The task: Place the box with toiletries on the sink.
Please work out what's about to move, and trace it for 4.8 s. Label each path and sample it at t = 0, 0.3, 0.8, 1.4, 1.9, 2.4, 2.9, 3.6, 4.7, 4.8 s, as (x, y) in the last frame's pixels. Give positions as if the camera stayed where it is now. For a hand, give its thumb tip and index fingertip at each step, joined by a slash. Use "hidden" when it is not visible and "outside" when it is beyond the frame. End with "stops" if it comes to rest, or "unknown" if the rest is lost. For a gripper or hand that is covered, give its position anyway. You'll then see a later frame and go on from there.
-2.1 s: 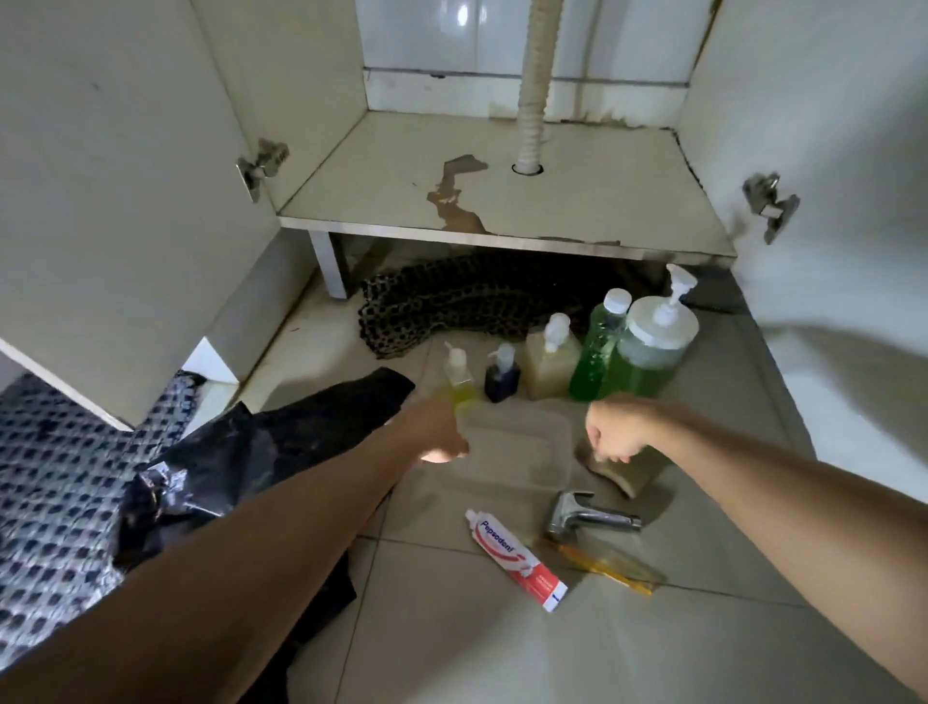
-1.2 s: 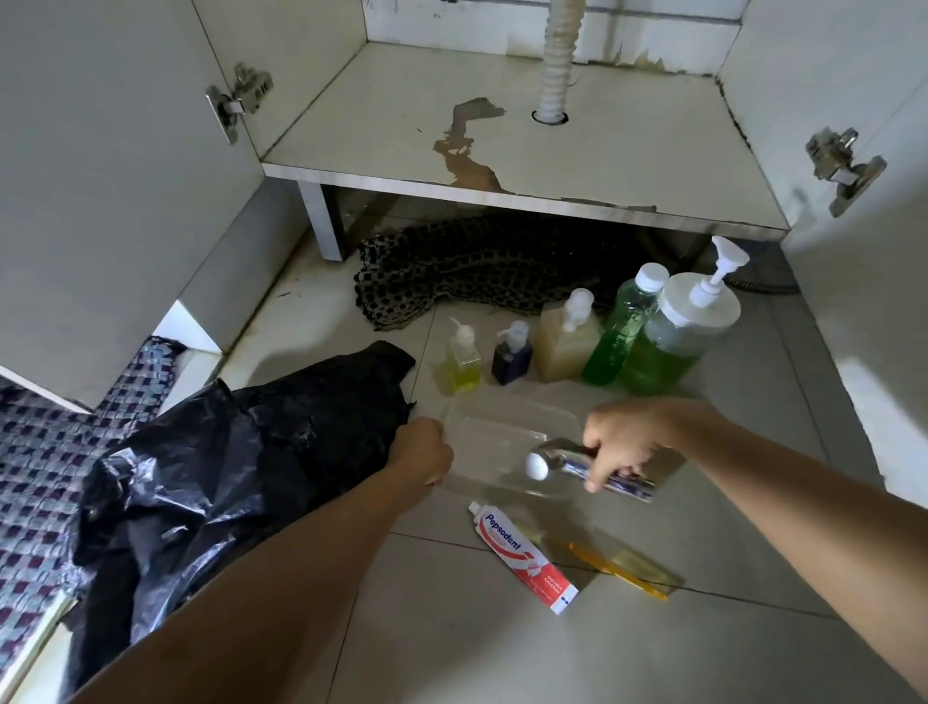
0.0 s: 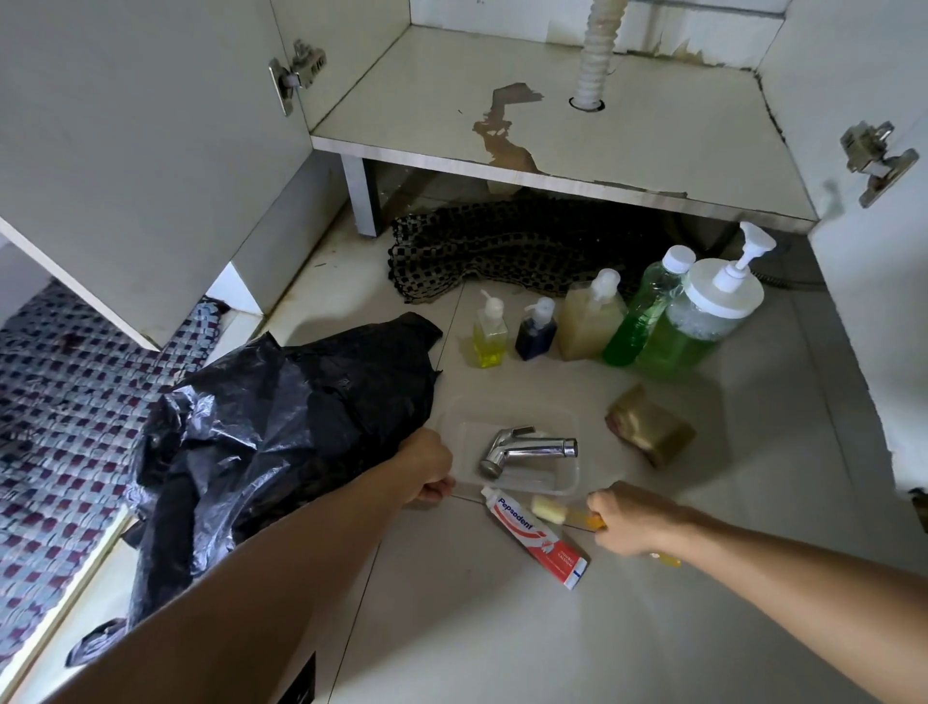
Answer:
clear plastic box: (510, 450) (512, 455) (517, 450) (509, 474) (511, 470) (516, 460) (503, 392) hidden hidden hidden
chrome sprayer head: (525, 449) (525, 449) (525, 449) (525, 449) (525, 449) (525, 449) (474, 353) hidden hidden hidden
yellow toothbrush: (594, 523) (555, 552) (551, 510) (471, 423) (456, 422) (455, 423) (452, 380) hidden hidden hidden
red and white toothpaste tube: (536, 537) (522, 530) (558, 533) (475, 437) (479, 440) (505, 435) (505, 393) hidden hidden hidden
left hand: (438, 454)/(451, 461) (437, 458)/(451, 463) (438, 468)/(451, 469) (442, 476)/(457, 477) (437, 481)/(453, 471) (454, 471)/(458, 472) (431, 444)/(457, 435) unknown
right hand: (601, 531)/(605, 527) (529, 550)/(538, 520) (585, 525)/(573, 514) (507, 428)/(494, 420) (493, 442)/(484, 428) (566, 418)/(578, 412) (564, 405)/(564, 394) unknown

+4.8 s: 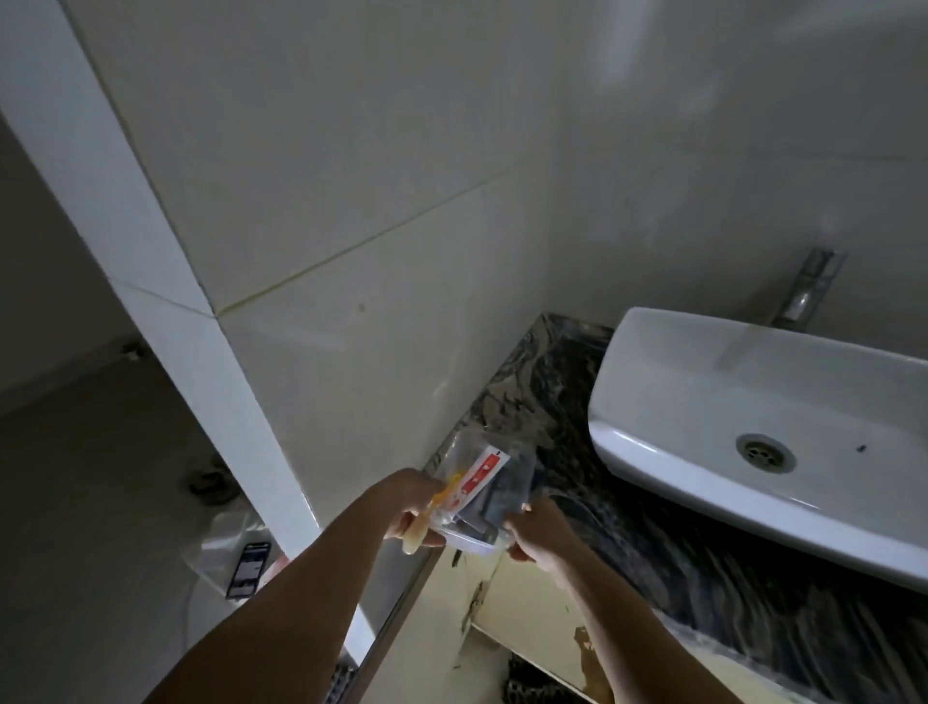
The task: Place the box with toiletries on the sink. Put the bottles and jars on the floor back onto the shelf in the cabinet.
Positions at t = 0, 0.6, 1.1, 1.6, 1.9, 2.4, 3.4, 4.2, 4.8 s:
clear plastic box: (483, 491) (475, 466) (477, 466) (458, 490) (458, 490) hidden hidden hidden hidden
chrome sprayer head: (478, 514) (469, 479) (468, 480) hidden hidden hidden hidden hidden hidden
yellow toothbrush: (436, 505) (433, 474) (439, 458) (415, 487) (415, 487) hidden hidden hidden hidden
red and white toothpaste tube: (473, 483) (468, 456) (468, 450) (458, 468) (458, 468) hidden hidden hidden hidden
left hand: (456, 509)/(450, 509) (426, 509)/(422, 491) (433, 475)/(411, 453) outside outside outside outside outside outside
right hand: (504, 516)/(503, 520) (491, 496)/(487, 502) (480, 503)/(480, 507) outside outside outside outside outside outside

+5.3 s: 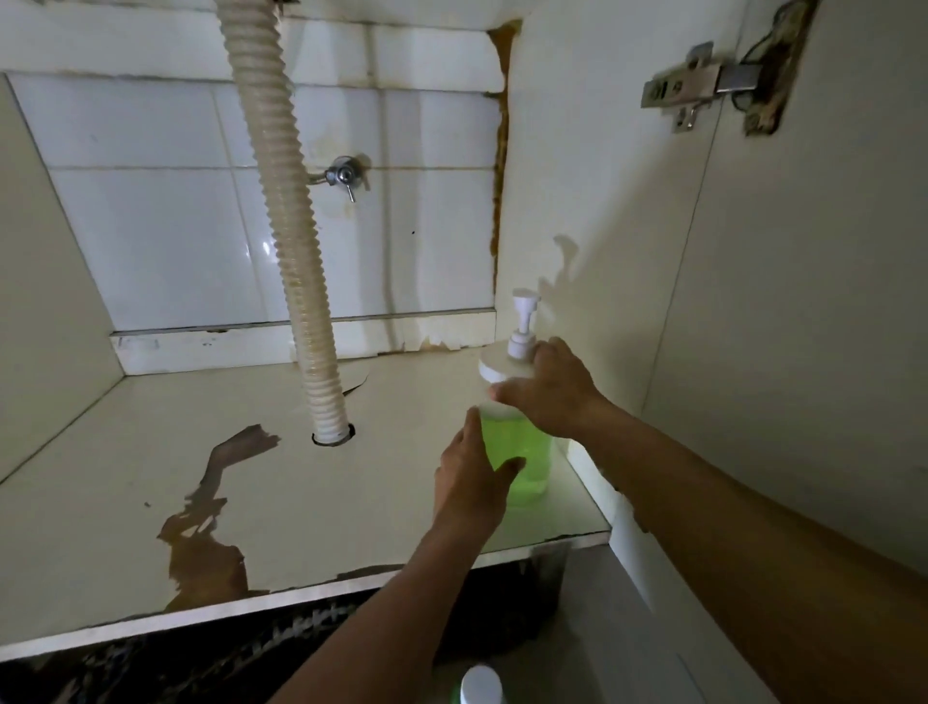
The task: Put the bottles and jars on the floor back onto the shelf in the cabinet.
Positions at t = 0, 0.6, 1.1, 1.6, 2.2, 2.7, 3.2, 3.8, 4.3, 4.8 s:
large pump bottle of light green liquid: (516, 421) (523, 380) stops
green dish soap bottle: (480, 689) (480, 689) (480, 689) (480, 689) outside (529, 553) (475, 421) (465, 374) (456, 377) (455, 379)
square pump bottle of cream liquid: outside outside outside outside outside (394, 625) (380, 469) (400, 412) (390, 412) (390, 412)
left hand: (521, 459)/(482, 407) (502, 434)/(486, 381) (394, 672)/(409, 612) outside/(401, 694) outside/(401, 697) (402, 627)/(388, 504) (390, 454)/(374, 385) (410, 399)/(398, 338) (385, 421)/(344, 361) outside
right hand: (488, 382)/(521, 356) (523, 352)/(548, 316) (539, 607)/(523, 559) outside/(504, 621) outside/(506, 687) (491, 540)/(537, 465) (438, 382)/(485, 349) (435, 344)/(476, 319) (439, 376)/(466, 340) outside

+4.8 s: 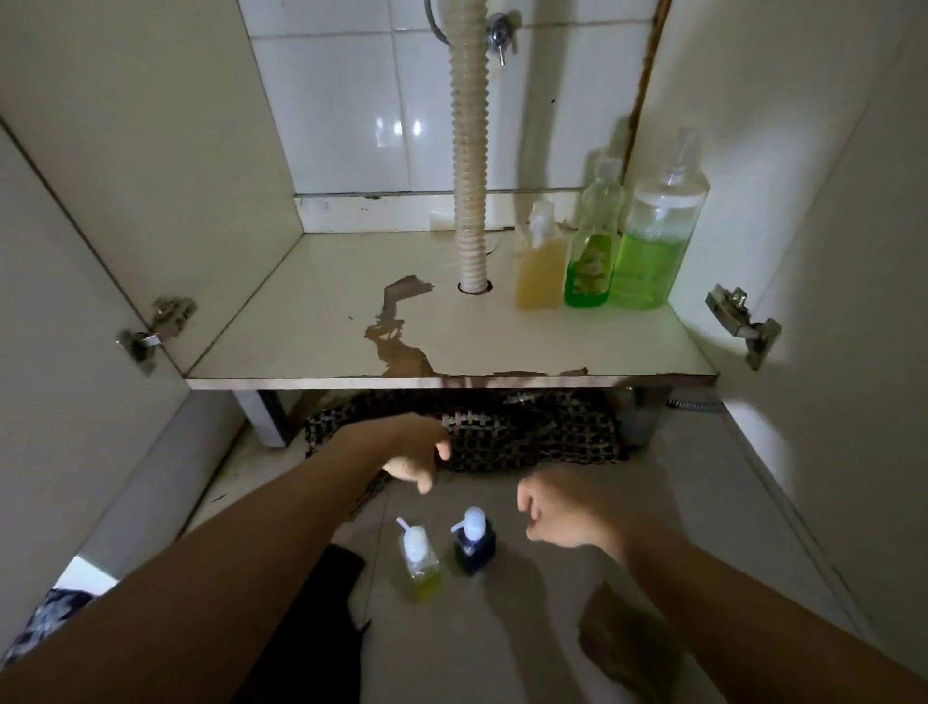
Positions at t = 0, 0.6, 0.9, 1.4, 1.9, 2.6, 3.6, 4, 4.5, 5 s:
small pump bottle of yellow liquid: (420, 563) (407, 577) (400, 585) (416, 574) (426, 363) (444, 279) stops
small pump bottle of blue liquid: (474, 541) (474, 553) (483, 556) (512, 516) (545, 384) (485, 288) (483, 277) stops
brown sponge: (629, 640) (629, 640) (629, 640) (629, 640) (629, 640) (629, 640) (629, 640) (618, 637) (607, 598) (611, 344)
left hand: (428, 486)/(449, 452) (402, 552)/(442, 533) (410, 588)/(422, 536) (415, 559)/(431, 531) (437, 359)/(428, 325) (445, 278)/(440, 238) (501, 382)/(489, 327) (492, 421)/(476, 361) (482, 430)/(472, 367) (477, 474)/(463, 395)
right hand: (530, 523)/(518, 506) (486, 538)/(460, 510) (483, 547)/(484, 522) (501, 530)/(511, 497) (539, 387)/(545, 351) (489, 271)/(482, 240) (613, 512)/(622, 499) (623, 679)/(640, 603) (620, 626)/(638, 572) (633, 359)/(626, 340)

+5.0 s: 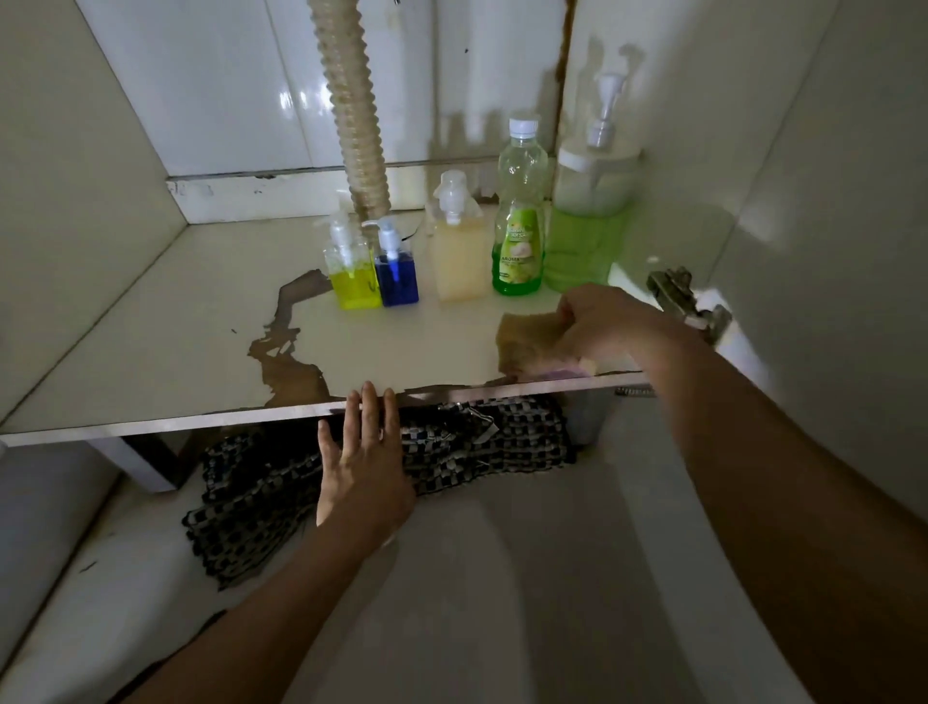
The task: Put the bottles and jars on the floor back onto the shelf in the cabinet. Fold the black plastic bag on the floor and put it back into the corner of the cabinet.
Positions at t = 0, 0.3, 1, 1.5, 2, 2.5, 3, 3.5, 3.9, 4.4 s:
brown sponge: (539, 345) (540, 331) (554, 333) (554, 333) (554, 333) (554, 333) hidden hidden hidden hidden
left hand: (398, 508)/(376, 414) (411, 478)/(386, 381) (174, 693)/(178, 629) outside outside unknown
right hand: (566, 361)/(557, 338) (560, 345)/(553, 328) outside outside unknown

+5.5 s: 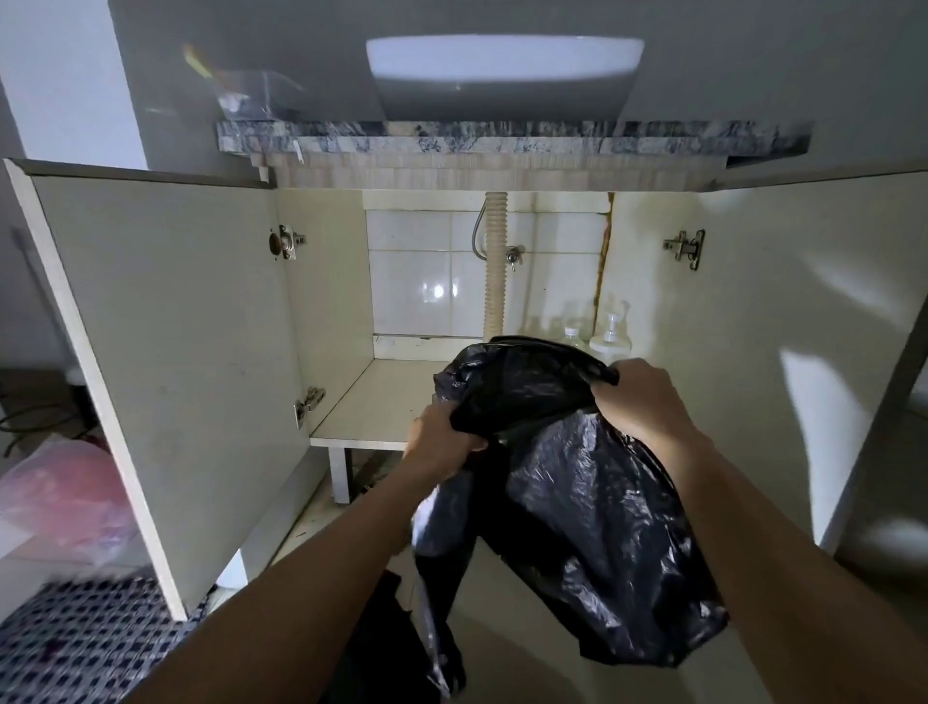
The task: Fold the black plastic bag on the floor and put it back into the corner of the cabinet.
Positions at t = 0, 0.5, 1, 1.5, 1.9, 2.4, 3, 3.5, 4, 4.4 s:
black plastic bag: (573, 486) (490, 537) (553, 532) (557, 544) (575, 552) (550, 480) (561, 630) (585, 674) stops
black plastic bag: (380, 653) (380, 653) (380, 653) (380, 653) (380, 653) (380, 653) (380, 653) (380, 653) (380, 653) outside
left hand: (486, 449)/(479, 424) (491, 443)/(520, 411) (433, 409)/(441, 411) (471, 429)/(483, 413) (460, 421)/(473, 414) (459, 427)/(475, 426) outside outside (313, 655)/(295, 609) (248, 702)/(239, 665)
right hand: (604, 387)/(609, 403) (567, 424)/(568, 429) (600, 404)/(601, 376) (576, 418)/(594, 425) (622, 440)/(625, 432) (627, 427)/(629, 419) outside/(669, 698) outside/(623, 698) (339, 693)/(373, 678) outside

